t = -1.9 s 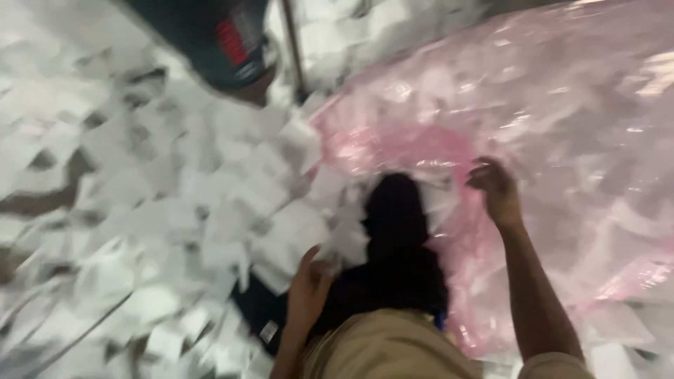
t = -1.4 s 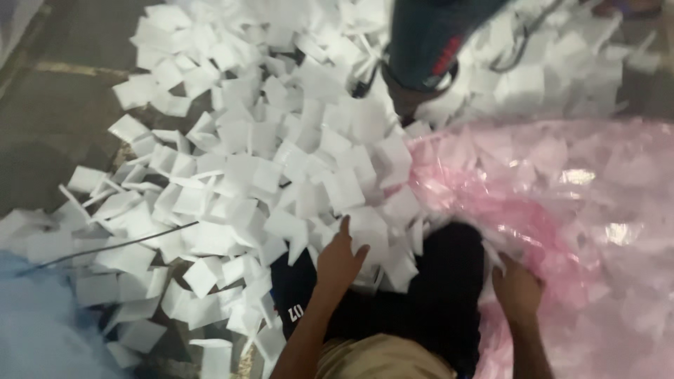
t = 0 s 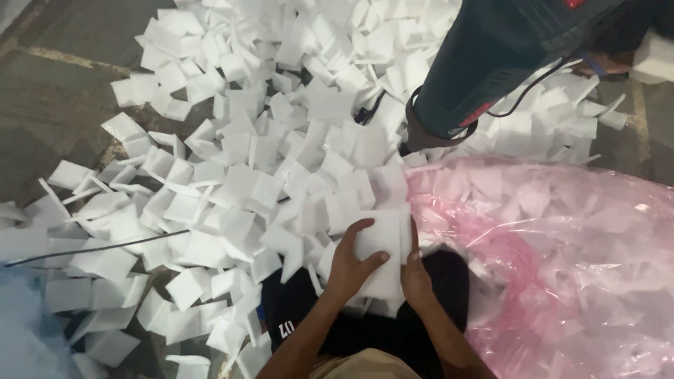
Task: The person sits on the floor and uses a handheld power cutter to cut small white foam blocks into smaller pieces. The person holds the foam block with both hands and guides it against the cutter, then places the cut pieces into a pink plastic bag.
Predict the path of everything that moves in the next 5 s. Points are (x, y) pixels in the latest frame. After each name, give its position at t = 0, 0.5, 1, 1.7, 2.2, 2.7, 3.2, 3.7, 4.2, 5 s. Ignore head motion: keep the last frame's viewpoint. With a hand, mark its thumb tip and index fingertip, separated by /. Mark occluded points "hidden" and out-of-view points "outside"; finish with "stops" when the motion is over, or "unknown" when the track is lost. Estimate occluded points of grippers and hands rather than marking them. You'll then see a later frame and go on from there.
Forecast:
white L-shaped foam piece: (377, 247) (392, 197) (393, 200) (388, 239) (395, 205) (404, 155) (405, 223) hidden hidden hidden
white foam triangle: (405, 234) (417, 184) (415, 193) (413, 240) (424, 212) (434, 168) hidden hidden hidden hidden
white L-shaped foam piece: hidden hidden hidden hidden hidden hidden hidden (364, 251) (378, 254) (362, 269)
white foam triangle: hidden hidden hidden hidden hidden hidden hidden hidden (488, 297) (402, 275)
left hand: (386, 255)/(372, 222) (398, 186)/(390, 162) (400, 212)/(385, 179) (393, 258)/(369, 208) (404, 203)/(384, 170) (416, 146)/(391, 118) (414, 234)/(395, 198) (359, 280)/(349, 248) (376, 259)/(361, 230) (363, 278)/(346, 246)
right hand: (415, 249)/(407, 227) (432, 188)/(407, 183) (419, 210)/(418, 187) (400, 263)/(418, 223) (431, 215)/(416, 196) (443, 160)/(416, 162) (411, 254)/(434, 222) (668, 306)/(651, 296) (479, 317)/(498, 294) (401, 284)/(401, 262)

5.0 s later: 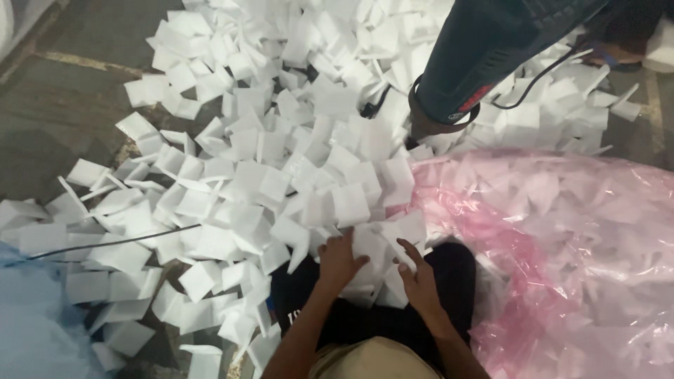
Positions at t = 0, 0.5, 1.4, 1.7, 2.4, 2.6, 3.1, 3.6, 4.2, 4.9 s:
white L-shaped foam piece: (365, 251) (369, 236) (386, 221) (400, 183) (384, 205) (368, 218) (373, 237) (390, 236) (395, 172) (402, 205)
white foam triangle: (404, 255) (416, 236) (411, 208) (422, 173) (407, 205) (392, 219) (397, 246) (418, 244) (422, 181) (424, 208)
left hand: (366, 259)/(349, 228) (366, 257)/(363, 233) (387, 218)/(378, 194) (398, 175)/(389, 157) (390, 226)/(378, 190) (370, 237)/(361, 202) (369, 252)/(368, 208) (394, 234)/(384, 203) (398, 163)/(384, 142) (405, 203)/(395, 178)
right hand: (403, 263)/(403, 242) (420, 257)/(423, 233) (420, 218)/(400, 210) (432, 180)/(409, 174) (408, 223)/(412, 195) (388, 244)/(401, 207) (379, 268)/(407, 230) (412, 256)/(421, 224) (433, 178)/(413, 175) (415, 224)/(432, 193)

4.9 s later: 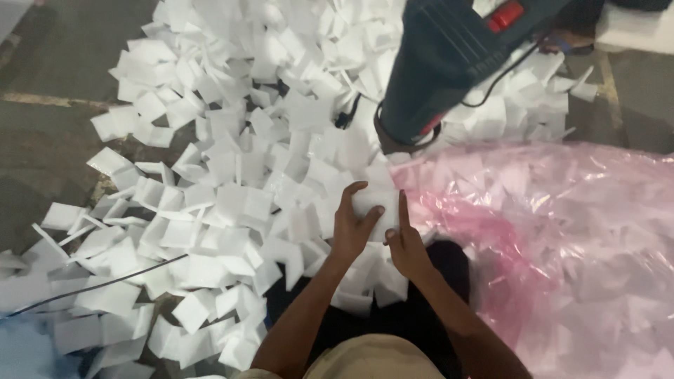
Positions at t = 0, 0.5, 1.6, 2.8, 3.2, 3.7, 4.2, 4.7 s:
white L-shaped foam piece: (376, 211) (601, 241) hidden hidden hidden hidden hidden hidden
white L-shaped foam piece: hidden (367, 255) (385, 258) (375, 189) (381, 206) (384, 242) (374, 234) (371, 181)
white foam triangle: hidden hidden (431, 261) (401, 172) (401, 198) (409, 240) (401, 234) (399, 184)
left hand: (378, 209)/(365, 185) (368, 289)/(361, 256) (371, 261)/(371, 246) (379, 174)/(368, 152) (385, 220)/(366, 186) (393, 271)/(371, 220) (381, 236)/(359, 200) (377, 174)/(356, 150)
right hand: (391, 227)/(405, 195) (591, 266)/(571, 261) (441, 252)/(439, 238) (411, 168)/(389, 160) (401, 213)/(405, 184) (402, 268)/(416, 223) (399, 243)/(401, 214) (411, 180)/(393, 177)

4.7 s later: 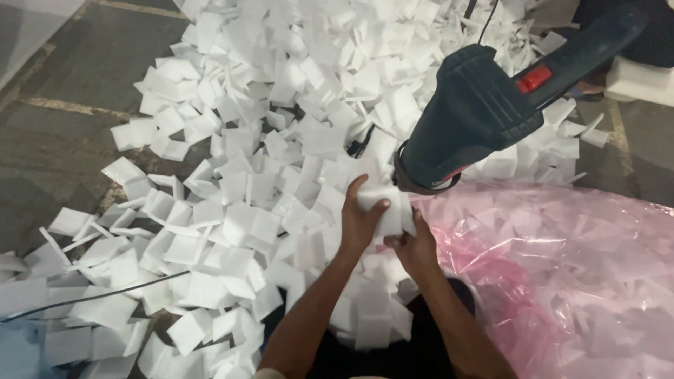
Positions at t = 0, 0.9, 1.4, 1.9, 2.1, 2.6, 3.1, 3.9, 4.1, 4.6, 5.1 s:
white L-shaped foam piece: (379, 208) (384, 273) hidden hidden hidden hidden hidden hidden hidden hidden hidden
white L-shaped foam piece: hidden hidden (418, 296) (418, 296) (408, 294) (381, 295) (339, 302) (362, 217) (362, 235) (360, 292) (363, 280)
white foam triangle: hidden hidden hidden hidden (484, 277) (418, 292) (381, 272) (396, 200) (390, 219) (395, 273) (394, 275)
left hand: (386, 203)/(366, 177) (386, 283)/(372, 248) (363, 304)/(352, 276) (372, 321)/(367, 299) (375, 313)/(360, 281) (364, 301)/(363, 290) (359, 297)/(345, 265) (372, 201)/(364, 180) (372, 227)/(360, 200) (374, 304)/(362, 256) (374, 263)/(358, 233)
right hand: (419, 211)/(401, 206) (398, 295)/(408, 267) (594, 306)/(583, 294) (478, 270)/(478, 274) (489, 280)/(490, 274) (427, 293)/(426, 278) (388, 288)/(386, 262) (407, 196)/(383, 189) (398, 222)/(394, 203) (386, 305)/(406, 259) (398, 277)/(389, 254)

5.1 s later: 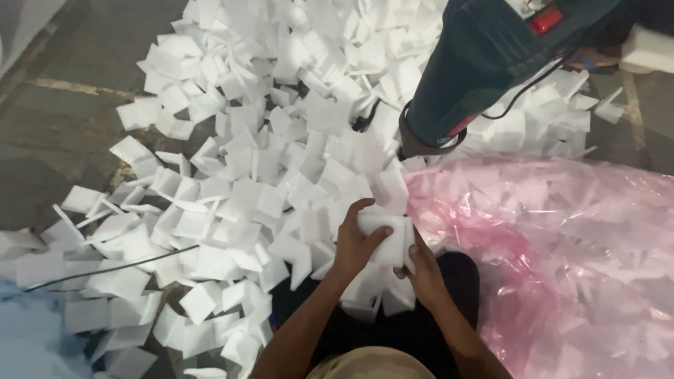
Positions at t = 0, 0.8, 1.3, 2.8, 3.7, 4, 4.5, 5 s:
white L-shaped foam piece: (383, 236) (403, 164) (411, 238) hidden hidden hidden hidden hidden
white foam triangle: (409, 242) (424, 178) hidden hidden hidden hidden hidden hidden
white L-shaped foam piece: hidden hidden hidden (380, 252) (375, 245) (381, 235) (385, 175) (389, 213)
white foam triangle: hidden hidden hidden (458, 262) (398, 233) (406, 219) (411, 165) (408, 208)
left hand: (389, 229)/(373, 201) (406, 159)/(389, 142) (392, 253)/(381, 222) (376, 261)/(362, 230) (383, 253)/(371, 225) (386, 229)/(379, 204) (390, 156)/(386, 138) (393, 231)/(384, 195)
right hand: (412, 244)/(403, 223) (435, 172)/(417, 167) (418, 261)/(427, 233) (469, 255)/(464, 244) (409, 248)/(402, 224) (420, 225)/(399, 215) (425, 157)/(401, 149) (411, 227)/(415, 195)

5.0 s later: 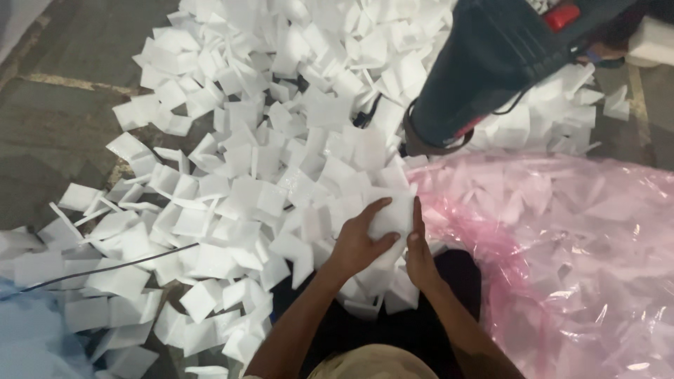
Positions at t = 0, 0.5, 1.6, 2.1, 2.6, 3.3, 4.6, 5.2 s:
pink plastic bag: (574, 258) (574, 258) (574, 258) (574, 258) (627, 266) (615, 252) (562, 244) (562, 244)
white L-shaped foam piece: (391, 219) (385, 240) (386, 157) (391, 242) hidden hidden hidden hidden
white foam triangle: (411, 215) (409, 241) (413, 169) hidden hidden hidden hidden hidden
white foam triangle: hidden hidden hidden hidden hidden hidden (431, 258) (397, 234)
left hand: (396, 238)/(385, 201) (388, 260)/(371, 213) (395, 152)/(379, 132) (390, 250)/(377, 220) (355, 276)/(349, 252) (371, 276)/(365, 252) (365, 253)/(365, 238) (381, 251)/(366, 218)
right hand: (414, 234)/(417, 200) (399, 262)/(415, 222) (425, 167)/(411, 154) (406, 261)/(416, 238) (505, 245)/(500, 235) (583, 241)/(579, 236) (422, 261)/(433, 239) (404, 248)/(403, 222)

